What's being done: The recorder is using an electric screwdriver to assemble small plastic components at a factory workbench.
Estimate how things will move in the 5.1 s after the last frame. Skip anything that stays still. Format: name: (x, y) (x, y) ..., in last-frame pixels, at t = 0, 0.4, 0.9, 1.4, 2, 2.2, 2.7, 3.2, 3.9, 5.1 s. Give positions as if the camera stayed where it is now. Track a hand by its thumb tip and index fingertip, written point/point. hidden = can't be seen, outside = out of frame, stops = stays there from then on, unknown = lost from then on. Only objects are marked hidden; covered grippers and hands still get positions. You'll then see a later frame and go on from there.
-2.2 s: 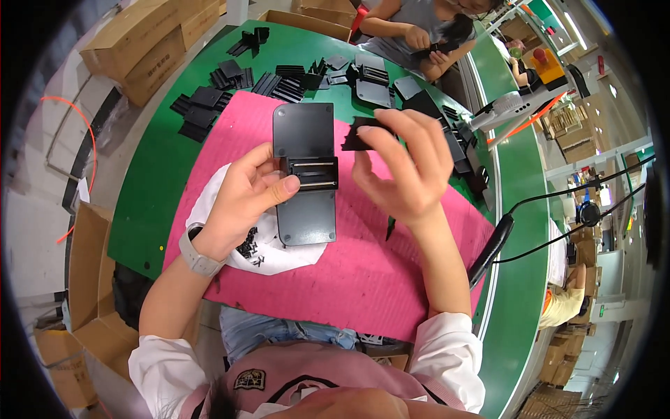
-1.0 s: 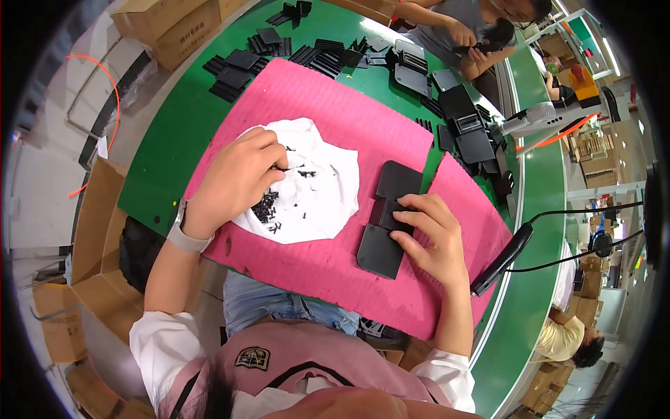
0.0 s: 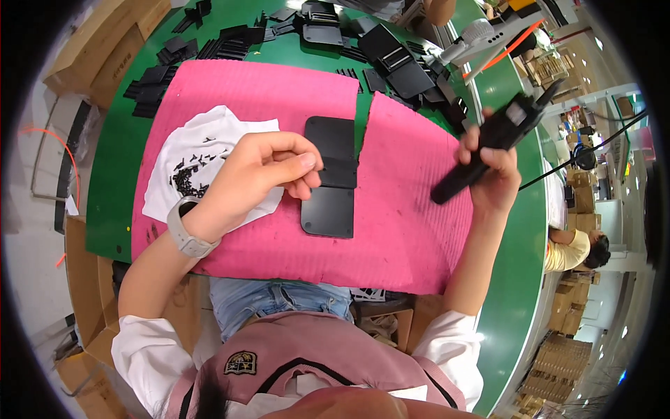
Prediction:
black electric screwdriver: (490, 147) (491, 145) (466, 144) (444, 126) (425, 120) (421, 118) (409, 103) (453, 125) (451, 144) (460, 125)
left hand: (312, 161)/(315, 167) (323, 169)/(326, 162) (319, 176)/(319, 166) (317, 189)/(310, 180) (313, 169)/(296, 177) (318, 170)/(301, 181) (317, 169)/(302, 180) (301, 153)/(305, 157) (320, 190)/(321, 173) (320, 192)/(319, 160)
right hand: (486, 152)/(481, 110) (562, 185)/(533, 91) (537, 173)/(500, 96) (493, 117)/(458, 67) (430, 131)/(403, 77) (382, 138)/(379, 90) (342, 143)/(350, 102) (518, 117)/(468, 65) (529, 126)/(496, 75) (422, 148)/(410, 113)

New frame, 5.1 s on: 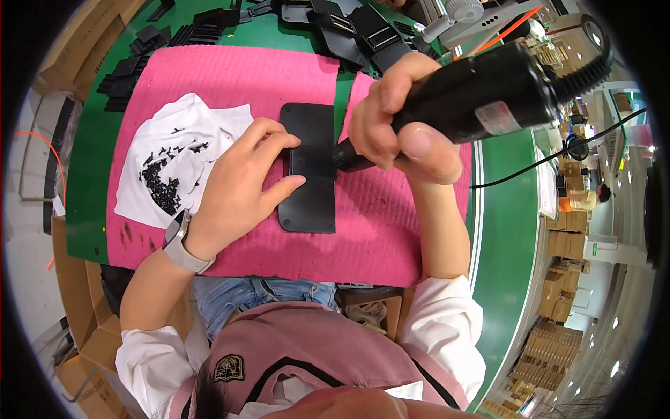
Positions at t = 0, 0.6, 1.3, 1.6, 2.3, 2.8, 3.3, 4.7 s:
black electric screwdriver: (450, 107) (471, 125) (472, 170) (472, 170) (472, 170) (472, 170) (472, 170) (469, 163)
black hinged plastic stand: (309, 168) (288, 178) hidden hidden hidden hidden hidden hidden
small black plastic cover: (313, 161) (301, 168) hidden hidden hidden hidden hidden hidden
black hinged plastic stand: (337, 34) (337, 34) (331, 29) (332, 11) (137, 92) (151, 96) (162, 112) (318, 173)
small black plastic cover: hidden hidden hidden hidden hidden (153, 50) (154, 108) (326, 175)
left hand: (293, 182)/(291, 149) (288, 188)/(270, 156) (63, 273)/(67, 271) (70, 166)/(77, 142) (106, 93)/(116, 77) (115, 94)/(135, 79) (131, 107)/(154, 87) (174, 146)/(165, 147)
right hand: (403, 135)/(388, 93) (440, 145)/(427, 92) (333, 56)/(341, 21) (337, 43)/(341, 16) (183, 44)/(171, 43) (170, 64)/(168, 40) (179, 119)/(168, 96) (455, 162)/(476, 168)

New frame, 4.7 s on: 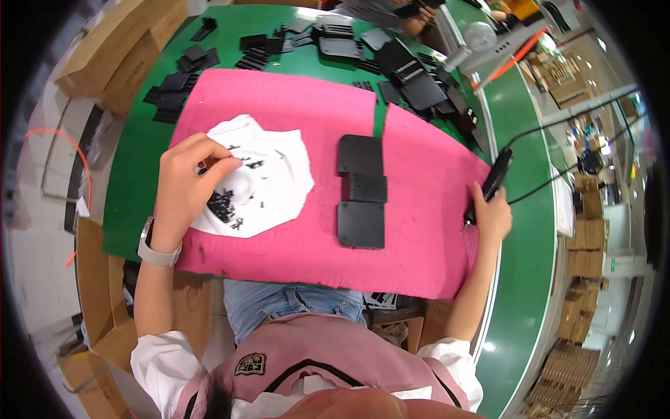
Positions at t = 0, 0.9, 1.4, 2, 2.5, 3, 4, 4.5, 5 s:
black electric screwdriver: (491, 184) (537, 172) (500, 159) (488, 144) (478, 149) (472, 148) (478, 176) (507, 161) (488, 171)
left hand: (233, 159)/(224, 159) (356, 174)/(356, 178) (348, 185)/(348, 178) (351, 181)/(338, 165) (349, 183)/(336, 171) (349, 184)/(336, 172) (255, 164)/(253, 159) (265, 158)/(262, 156) (351, 201)/(354, 194)
right hand: (479, 184)/(497, 189) (572, 154)/(522, 72) (575, 170)/(526, 97) (448, 157)/(419, 112) (416, 167)/(402, 131) (415, 168)/(400, 131) (475, 202)/(440, 127) (537, 173)/(490, 116) (563, 170)/(525, 123)

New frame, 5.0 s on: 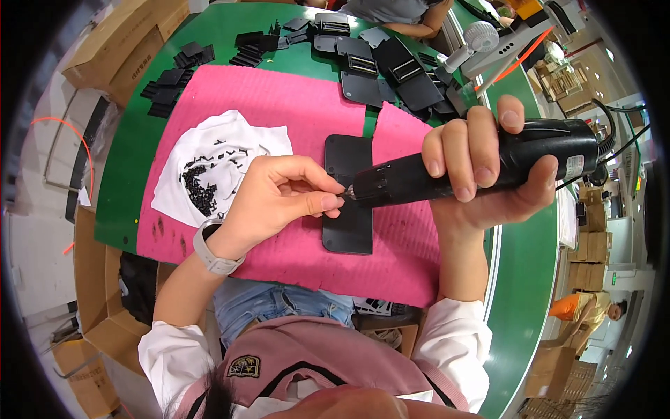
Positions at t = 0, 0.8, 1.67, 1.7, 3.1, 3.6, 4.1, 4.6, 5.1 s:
black electric screwdriver: (476, 166) (480, 142) (477, 138) (477, 137) (493, 203) stops
black hinged plastic stand: (360, 71) (360, 71) (360, 71) (360, 71) (359, 65) (277, 122) (298, 139) (301, 151) (309, 178)
small black plastic cover: hidden hidden hidden hidden hidden hidden hidden (317, 151) (320, 174)
left hand: (333, 199)/(337, 191) (337, 213)/(334, 168) (333, 211)/(333, 171) (333, 210)/(333, 171) (84, 256)/(84, 259) (272, 138)/(280, 111) (288, 118)/(305, 117) (292, 138)/(308, 132) (294, 164)/(304, 153)
right hand: (565, 168)/(520, 111) (487, 138)/(447, 108) (445, 154)/(427, 130) (444, 153)/(425, 130) (347, 84)/(381, 62) (291, 170)/(313, 113) (378, 92)/(391, 88) (330, 171)/(330, 142) (330, 198)/(331, 175)

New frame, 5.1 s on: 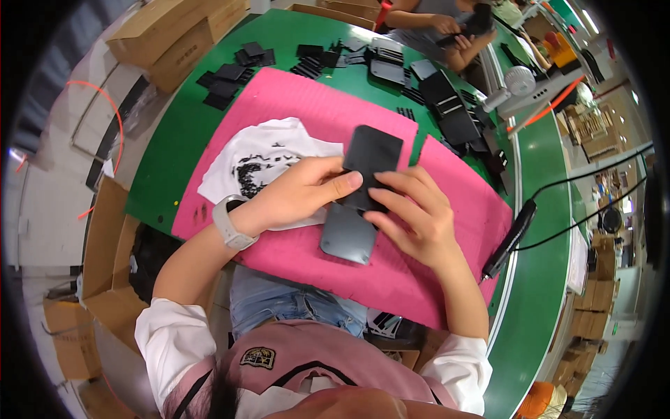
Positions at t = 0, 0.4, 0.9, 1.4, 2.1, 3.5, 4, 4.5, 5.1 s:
black electric screwdriver: (510, 239) (510, 239) (510, 239) (509, 234) (533, 198) (507, 203) (497, 214) (495, 227) (507, 227)
black hinged plastic stand: (361, 194) (376, 222) stops
small black plastic cover: (366, 192) (382, 219) (382, 221) (382, 221) (382, 221) (383, 221) (384, 220) (394, 227) (394, 227)
left hand: (350, 179)/(357, 170) (251, 176)/(254, 159) (256, 154)/(250, 153) (282, 135)/(276, 150) (399, 197)/(394, 208) (374, 214)/(361, 191) (374, 214)/(357, 198) (370, 163)/(400, 189) (383, 205)/(386, 207)
right hand: (376, 214)/(382, 194) (390, 238)/(395, 220) (429, 228)/(436, 206) (504, 223)/(523, 224) (571, 195)/(561, 128) (466, 211)/(466, 188) (440, 217)/(452, 198) (532, 242)/(520, 192) (557, 243)/(546, 199)

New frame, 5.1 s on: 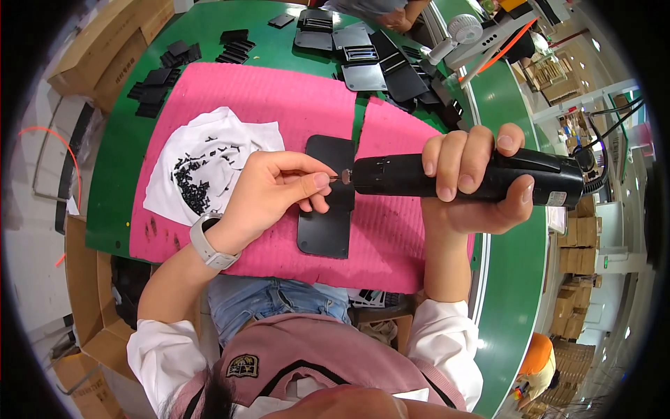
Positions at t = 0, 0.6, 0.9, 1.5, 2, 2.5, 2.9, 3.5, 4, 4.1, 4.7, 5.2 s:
black electric screwdriver: (469, 176) (465, 177) (462, 177) (438, 149) (426, 120) (421, 119) (409, 159) (461, 181) (493, 198) stops
black hinged plastic stand: (326, 196) (326, 196) (326, 196) (327, 196) (324, 198) (324, 202) (322, 218) (315, 214) (297, 183) (283, 209) (106, 286) hidden
small black plastic cover: (337, 196) (337, 196) (337, 196) (333, 195) (333, 200) (333, 202) (328, 208) (317, 223) (294, 231) (289, 233) hidden hidden
black hinged plastic stand: (359, 57) (359, 57) (359, 57) (359, 57) (359, 57) (359, 57) (359, 57) (359, 57) (359, 57) (359, 57) (362, 55) (346, 65)
left hand: (326, 177)/(331, 179) (325, 180)/(333, 176) (324, 185)/(331, 175) (313, 172)/(297, 157) (311, 188)/(305, 181) (312, 187)/(306, 180) (316, 186)/(307, 179) (311, 237)/(309, 189) (290, 194)/(271, 148) (284, 199)/(281, 166) (87, 283)/(95, 283) (70, 231)/(76, 214)
right hand: (534, 186)/(513, 137) (534, 190)/(506, 142) (528, 184)/(503, 139) (446, 148)/(412, 109) (341, 150)/(351, 124) (328, 165)/(337, 129) (313, 205)/(324, 154) (400, 195)/(435, 130) (304, 237)/(317, 191) (311, 244)/(312, 200) (371, 85)/(367, 56) (368, 112)/(363, 70)

